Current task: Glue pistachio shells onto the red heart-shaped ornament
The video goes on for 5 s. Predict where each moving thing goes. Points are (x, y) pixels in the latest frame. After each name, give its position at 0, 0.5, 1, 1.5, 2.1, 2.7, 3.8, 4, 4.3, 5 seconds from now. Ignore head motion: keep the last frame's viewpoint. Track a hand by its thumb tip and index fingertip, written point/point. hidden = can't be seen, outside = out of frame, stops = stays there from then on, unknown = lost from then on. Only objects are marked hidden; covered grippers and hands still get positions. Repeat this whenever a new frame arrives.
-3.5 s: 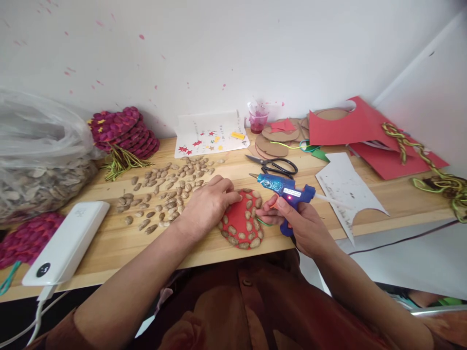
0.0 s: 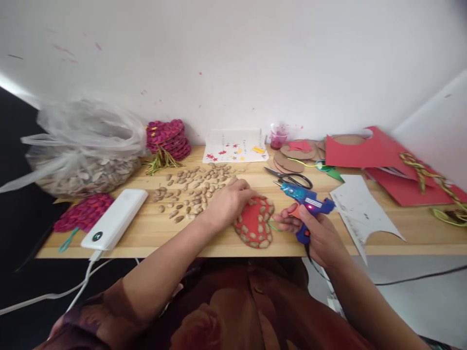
pistachio shell: hidden hidden hidden (170, 178) (225, 196) hidden hidden hidden hidden (267, 201)
left hand: (251, 197)/(258, 197) (262, 245)/(251, 197) (246, 221)/(244, 198) (167, 182)/(166, 183) (220, 195)/(218, 198) (263, 207)/(257, 209) (263, 208)/(262, 209) (263, 209)/(263, 209) (262, 208)/(263, 208) (267, 202)/(262, 203)

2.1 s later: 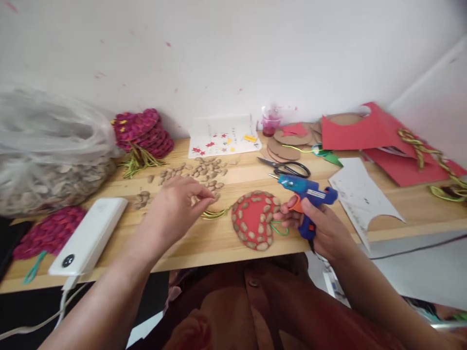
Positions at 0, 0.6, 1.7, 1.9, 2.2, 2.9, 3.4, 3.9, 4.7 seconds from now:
pistachio shell: (217, 196) hidden hidden hidden hidden (265, 198) (255, 195) (254, 201) (256, 202)
left hand: (210, 196)/(209, 200) (260, 203)/(253, 205) (260, 204)/(259, 206) (260, 206)/(260, 205) (259, 205)/(259, 205) (265, 200)/(258, 200) (258, 201)/(250, 206) (256, 206)/(250, 204) (260, 207)/(253, 205)

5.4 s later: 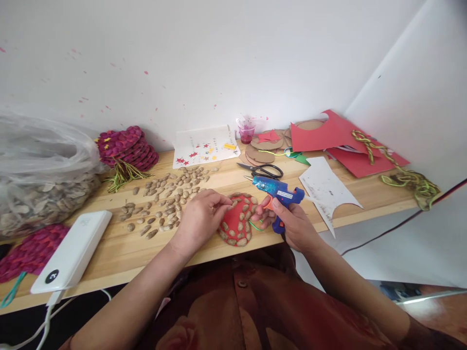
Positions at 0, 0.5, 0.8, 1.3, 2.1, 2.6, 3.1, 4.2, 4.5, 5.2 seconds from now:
blue hot glue gun: (281, 193) (315, 202) (322, 203) (322, 200) (320, 202) (318, 204) (317, 204) (324, 200) (329, 195) (324, 192)
left hand: (226, 205)/(229, 207) (236, 205)/(234, 208) (232, 203)/(233, 205) (234, 204)/(236, 207) (236, 203)/(241, 207) (235, 202)/(241, 209) (233, 202)/(237, 204) (237, 205)/(236, 207) (236, 205)/(236, 208) (228, 202)/(223, 209)
right hand: (271, 200)/(264, 206) (301, 209)/(294, 212) (306, 207)/(303, 206) (314, 209)/(319, 199) (310, 210)/(316, 200) (308, 212)/(314, 202) (308, 212)/(313, 203) (321, 212)/(321, 194) (330, 206)/(327, 190) (328, 200)/(327, 187)

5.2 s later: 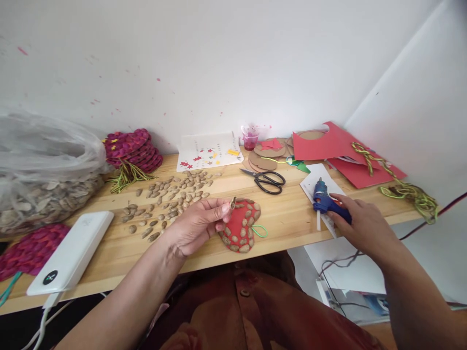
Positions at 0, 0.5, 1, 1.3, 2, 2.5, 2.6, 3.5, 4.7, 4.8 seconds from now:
pistachio shell: (233, 203) (249, 224) (241, 223) (233, 222) (216, 226) (209, 229) (209, 229) (198, 234) (203, 237) (204, 237)
left hand: (234, 208)/(228, 215) (250, 230)/(246, 233) (242, 230)/(241, 226) (232, 226)/(230, 223) (216, 230)/(213, 223) (208, 234)/(205, 226) (207, 234)/(204, 226) (196, 238)/(195, 229) (202, 243)/(200, 235) (202, 243)/(200, 235)
right hand: (330, 209)/(329, 196) (261, 233)/(248, 220) (242, 220)/(247, 223) (234, 220)/(239, 224) (215, 224)/(221, 232) (208, 227)/(217, 233) (207, 227)/(216, 233) (195, 239)/(206, 247) (205, 242)/(214, 246) (206, 241)/(214, 245)

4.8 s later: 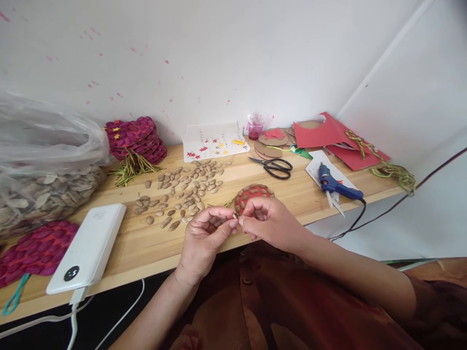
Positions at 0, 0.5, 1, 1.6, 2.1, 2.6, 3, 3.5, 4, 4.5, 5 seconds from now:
black scissors: (272, 166) (272, 166) (271, 166) (266, 189) (247, 227) (247, 225) (248, 224) (249, 223) (249, 223) (249, 216) (276, 169)
pistachio shell: (236, 217) (223, 207) (215, 207) (212, 202) (215, 207) (216, 206) (217, 205) (219, 204) (220, 205) (219, 203) (223, 201)
left hand: (237, 222)/(231, 215) (223, 212)/(217, 206) (215, 212)/(208, 203) (211, 208)/(204, 200) (214, 212)/(207, 203) (217, 211)/(211, 204) (218, 211)/(211, 205) (220, 210)/(213, 206) (222, 210)/(213, 205) (221, 208)/(212, 198) (226, 203)/(221, 197)
right hand: (237, 221)/(246, 223) (280, 172)/(280, 167) (280, 167)/(283, 166) (264, 200)/(267, 197) (244, 246)/(266, 231) (243, 239)/(266, 230) (244, 240)/(265, 230) (248, 235)/(266, 230) (246, 236)/(266, 229) (247, 226)/(263, 223) (278, 173)/(286, 177)

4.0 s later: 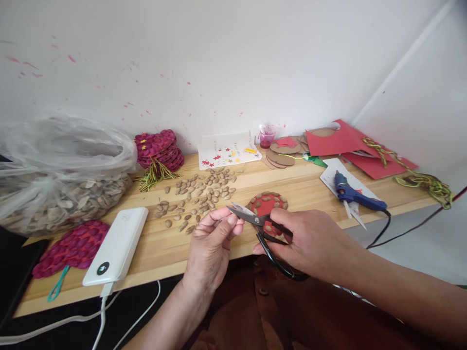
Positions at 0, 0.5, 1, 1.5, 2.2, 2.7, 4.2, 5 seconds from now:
black scissors: (263, 229) (264, 223) (289, 177) (291, 172) (293, 166) (304, 165) stops
pistachio shell: (235, 211) (235, 209) (238, 208) (258, 205) (271, 196) hidden hidden hidden
left hand: (237, 216)/(228, 211) (237, 214)/(228, 204) (241, 210)/(236, 203) (255, 206)/(258, 202) (265, 201)/(271, 200) (273, 210)/(274, 208) (270, 200)/(268, 202) (269, 204)/(269, 205)
right hand: (260, 243)/(280, 237) (261, 233)/(277, 231) (291, 181)/(299, 185) unknown

